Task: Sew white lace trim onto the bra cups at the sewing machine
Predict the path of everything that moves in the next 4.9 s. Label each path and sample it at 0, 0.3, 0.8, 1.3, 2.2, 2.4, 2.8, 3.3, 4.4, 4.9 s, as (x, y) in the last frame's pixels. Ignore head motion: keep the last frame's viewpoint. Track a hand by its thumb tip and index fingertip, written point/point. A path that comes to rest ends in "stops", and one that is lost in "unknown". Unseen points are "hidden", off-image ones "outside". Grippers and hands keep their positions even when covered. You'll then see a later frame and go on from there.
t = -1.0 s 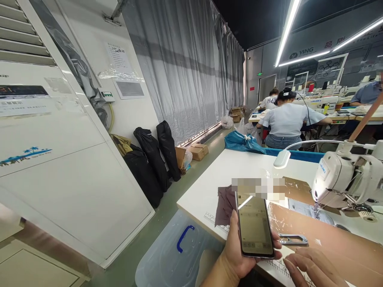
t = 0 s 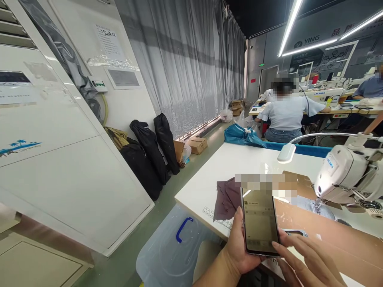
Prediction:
left hand: (237, 205)/(277, 219) (238, 206)/(271, 209) (239, 206)/(270, 208) (239, 206)/(268, 206) (238, 206)/(270, 208) (237, 205)/(267, 206) (237, 206)/(268, 207) (237, 204)/(270, 208) (236, 205)/(276, 217) (236, 204)/(275, 217)

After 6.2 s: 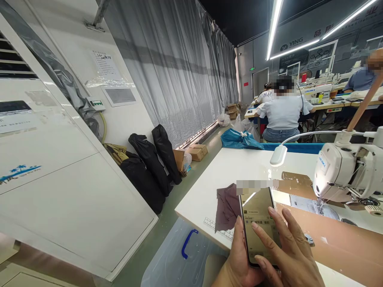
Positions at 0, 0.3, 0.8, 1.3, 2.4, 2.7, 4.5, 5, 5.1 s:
left hand: (240, 216)/(268, 211) (241, 216)/(270, 212) (241, 216)/(271, 214) (239, 216)/(272, 215) (238, 215)/(276, 219) (240, 214)/(279, 222) (238, 214)/(276, 217) (237, 214)/(277, 222) (238, 214)/(278, 222)
right hand: (262, 252)/(257, 228) (262, 252)/(256, 228) (265, 260)/(260, 238) (270, 259)/(264, 242) (276, 260)/(269, 243) (290, 262)/(282, 247) unknown

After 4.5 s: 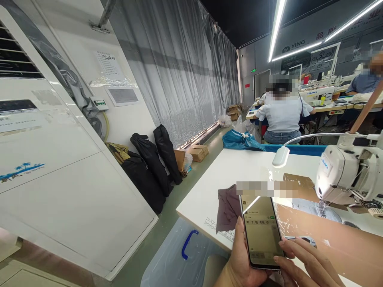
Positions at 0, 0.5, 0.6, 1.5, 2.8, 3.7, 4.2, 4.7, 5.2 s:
left hand: (239, 215)/(278, 218) (239, 215)/(279, 223) (239, 215)/(280, 223) (240, 216)/(274, 218) (241, 217)/(269, 215) (240, 216)/(271, 215) (240, 216)/(271, 215) (240, 215)/(271, 217) (239, 215)/(273, 218)

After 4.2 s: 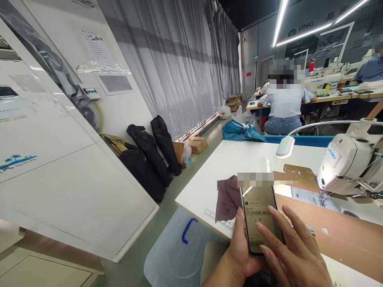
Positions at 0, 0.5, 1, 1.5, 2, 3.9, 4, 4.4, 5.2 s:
left hand: (240, 207)/(272, 206) (239, 206)/(271, 208) (239, 206)/(274, 209) (239, 207)/(272, 208) (241, 208)/(273, 206) (240, 206)/(276, 210) (238, 206)/(278, 214) (241, 204)/(276, 209) (241, 205)/(274, 208)
right hand: (268, 245)/(261, 229) (265, 253)/(259, 235) (278, 249)/(269, 243) (270, 244)/(265, 222) (268, 242)/(264, 221) (289, 253)/(283, 243) unknown

